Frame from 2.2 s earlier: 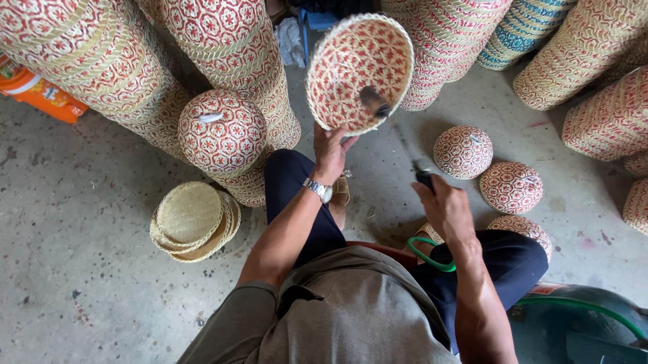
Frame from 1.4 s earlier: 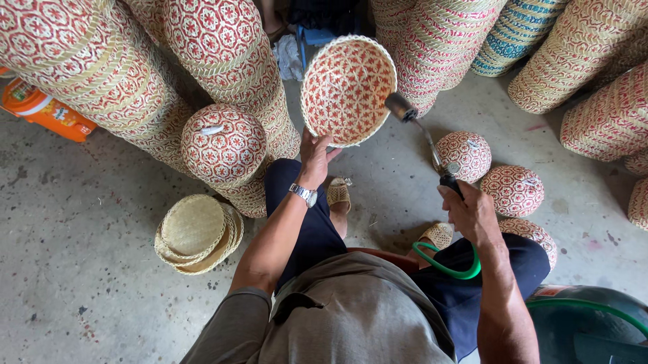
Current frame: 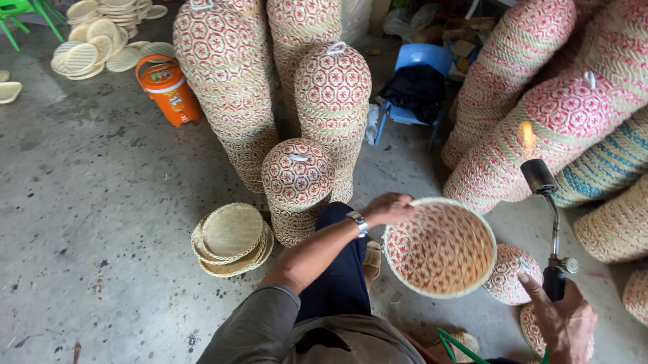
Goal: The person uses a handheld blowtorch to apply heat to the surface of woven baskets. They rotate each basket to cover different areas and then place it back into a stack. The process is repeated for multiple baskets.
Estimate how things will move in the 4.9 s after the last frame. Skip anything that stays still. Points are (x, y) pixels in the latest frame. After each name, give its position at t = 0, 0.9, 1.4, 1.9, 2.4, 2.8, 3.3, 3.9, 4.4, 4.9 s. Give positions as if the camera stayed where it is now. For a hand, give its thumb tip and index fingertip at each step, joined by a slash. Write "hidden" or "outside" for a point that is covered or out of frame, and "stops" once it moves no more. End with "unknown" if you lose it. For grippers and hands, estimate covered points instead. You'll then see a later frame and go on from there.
gas blowtorch with green hose: (554, 227) (560, 241) (562, 255) (536, 263) (512, 241) (483, 233) (516, 278) (521, 282) (506, 301) (526, 278)
red-patterned woven dome basket: (439, 247) (467, 264) (444, 178) (445, 181) (455, 199) (465, 206) (420, 204) (406, 211) (417, 200) (410, 204)
left hand: (413, 216)/(403, 219) (409, 266)/(403, 247) (407, 198)/(412, 196) (406, 195)/(400, 181) (415, 208)/(410, 189) (419, 212)/(417, 196) (389, 184)/(395, 169) (389, 172)/(400, 167) (389, 197)/(395, 194) (391, 175)/(403, 160)
right hand: (523, 277)/(545, 294) (526, 281)/(537, 297) (547, 307)/(541, 314) (527, 310)/(524, 318) (506, 294)/(504, 299) (479, 283)/(483, 291) (523, 325)/(517, 342) (541, 330)/(536, 351) (529, 349)/outside (545, 330)/(540, 349)

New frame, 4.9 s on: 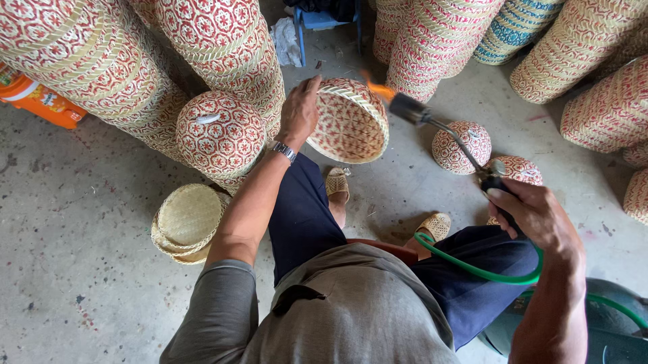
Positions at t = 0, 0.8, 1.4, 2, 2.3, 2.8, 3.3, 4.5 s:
gas blowtorch with green hose: (466, 152) (517, 150) (508, 154) (527, 200) (589, 170) (477, 156) (442, 126) (441, 119)
red-patterned woven dome basket: (344, 120) (180, 70) (211, 113) (211, 125) stops
left hand: (311, 98)/(316, 75) (151, 101)/(144, 96) (206, 152)/(223, 124) (216, 114)/(165, 79) (203, 115)/(155, 94) (446, 175)/(443, 163) (434, 146)/(432, 149) (435, 138)/(431, 140)
right hand: (493, 193)/(492, 211) (523, 189)/(519, 200) (517, 196)/(513, 206) (528, 190)/(518, 200) (565, 207)/(554, 214) (443, 187)/(451, 182) (550, 182)/(552, 180) (469, 175)/(478, 172)

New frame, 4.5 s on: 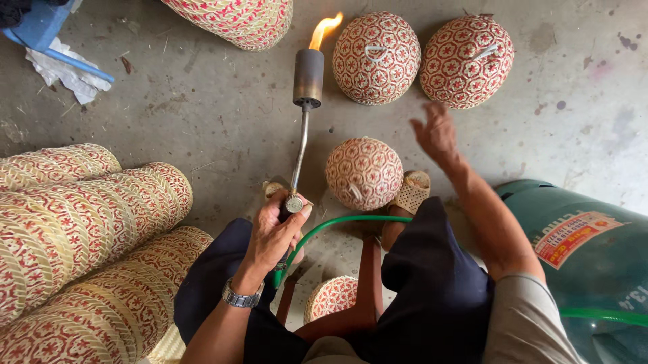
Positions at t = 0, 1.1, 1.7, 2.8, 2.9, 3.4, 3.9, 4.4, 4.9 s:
gas blowtorch with green hose: (301, 157) (314, 173) (289, 165) (283, 227) (281, 235) (450, 256) (515, 233) (517, 232) (525, 235)
red-patterned woven dome basket: (377, 58) (377, 58) (377, 58) (344, 209) (337, 226) (337, 226) (350, 209) (358, 219) (330, 242)
red-patterned woven dome basket: (467, 61) (352, 203) (313, 201) hidden hidden hidden hidden hidden hidden
left hand: (307, 209)/(304, 209) (319, 224)/(314, 217) (301, 216)/(301, 212) (296, 258)/(306, 248) (300, 271)/(310, 254) (383, 251)/(384, 228) (359, 214)/(359, 206) (357, 225)/(369, 206) (330, 214)/(330, 212)
right hand: (410, 120)/(422, 105) (376, 204)/(380, 193) (384, 87)/(396, 63) (366, 195)/(372, 176) (361, 218)/(367, 199) (437, 306)/(433, 287) (494, 273)/(485, 266) (493, 268)/(487, 264) (487, 270)/(487, 268)

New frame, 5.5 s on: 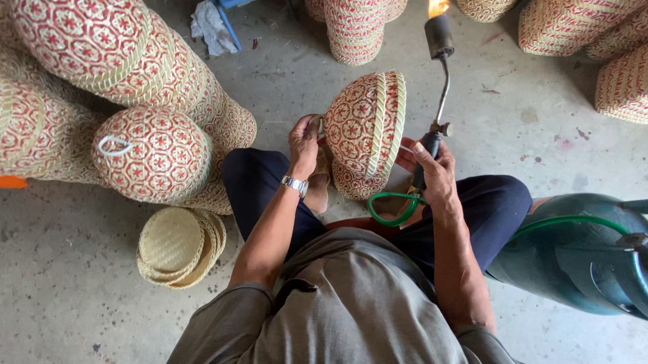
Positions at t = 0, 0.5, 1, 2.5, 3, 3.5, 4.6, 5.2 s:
gas blowtorch with green hose: (441, 106) (419, 122) (445, 129) hidden (422, 108) (365, 134) (380, 107) (366, 107)
red-patterned woven dome basket: (359, 123) (371, 182) (386, 188) (309, 144) (278, 103) (246, 60) (276, 81) (307, 95)
red-patterned woven dome basket: (390, 126) (384, 186) (398, 201) (416, 152) (439, 185) stops
left hand: (317, 120)/(322, 116) (385, 174)/(369, 143) (405, 180)/(390, 145) (289, 168)/(275, 157) (271, 142)/(266, 132) (249, 114)/(241, 107) (243, 114)/(242, 104) (270, 115)/(265, 101)
right hand: (418, 147)/(419, 145) (391, 171)/(400, 162) (408, 179)/(414, 171) (425, 130)/(439, 123) (416, 144)/(427, 154) (385, 177)/(396, 183) (399, 143)/(409, 158) (382, 147)/(393, 158)

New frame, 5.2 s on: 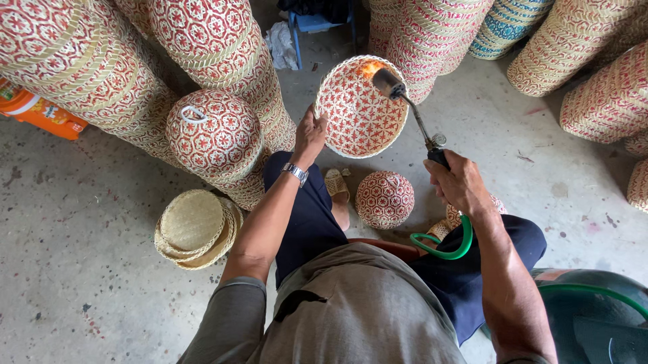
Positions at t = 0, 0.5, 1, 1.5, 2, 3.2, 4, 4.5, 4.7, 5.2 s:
gas blowtorch with green hose: (420, 123) (415, 133) (413, 142) (395, 135) (461, 104) (394, 146) (425, 136) (420, 158) (407, 138) (404, 148)
red-patterned woven dome basket: (361, 106) (352, 109) (352, 101) (361, 111) (392, 137) (362, 123) (345, 122) (338, 113) (354, 120) (352, 110)
left hand: (324, 116)/(322, 103) (317, 115)/(305, 98) (319, 121)/(307, 100) (339, 145)/(335, 137) (350, 158)/(326, 140) (333, 157)/(331, 141) (315, 148)/(312, 132) (317, 149)/(313, 135) (332, 155)/(327, 142) (330, 145)/(325, 136)
right hand: (426, 163)/(433, 175) (422, 172)/(431, 178) (418, 179)/(431, 180) (403, 176)/(416, 175) (433, 148)/(446, 154) (403, 185)/(413, 182) (438, 171)/(442, 183) (434, 188)/(439, 200) (415, 173)/(423, 179) (411, 180)/(425, 179)

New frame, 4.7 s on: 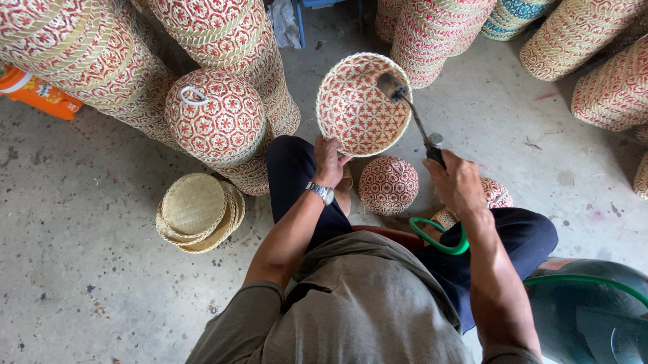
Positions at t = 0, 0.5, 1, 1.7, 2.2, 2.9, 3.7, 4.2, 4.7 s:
gas blowtorch with green hose: (419, 124) (416, 135) (418, 159) (445, 138) (459, 132) (448, 143) (474, 155) (482, 146) (473, 144)
red-patterned woven dome basket: (363, 104) (361, 93) (347, 76) (339, 73) (351, 78) (378, 89) (353, 82) stops
left hand: (339, 140)/(334, 127) (337, 130)/(332, 121) (326, 118)/(316, 106) (315, 115)/(309, 115) (316, 103)/(315, 99) (339, 100)/(341, 95) (308, 62)/(311, 54) (336, 40)/(350, 24) (359, 64)/(365, 41)
right hand: (426, 161)/(434, 167) (422, 168)/(436, 168) (437, 186)/(447, 187) (456, 177)/(456, 186) (468, 170)/(469, 183) (461, 168)/(469, 170) (490, 190)/(485, 208) (498, 188)/(492, 204) (486, 183)/(483, 201)

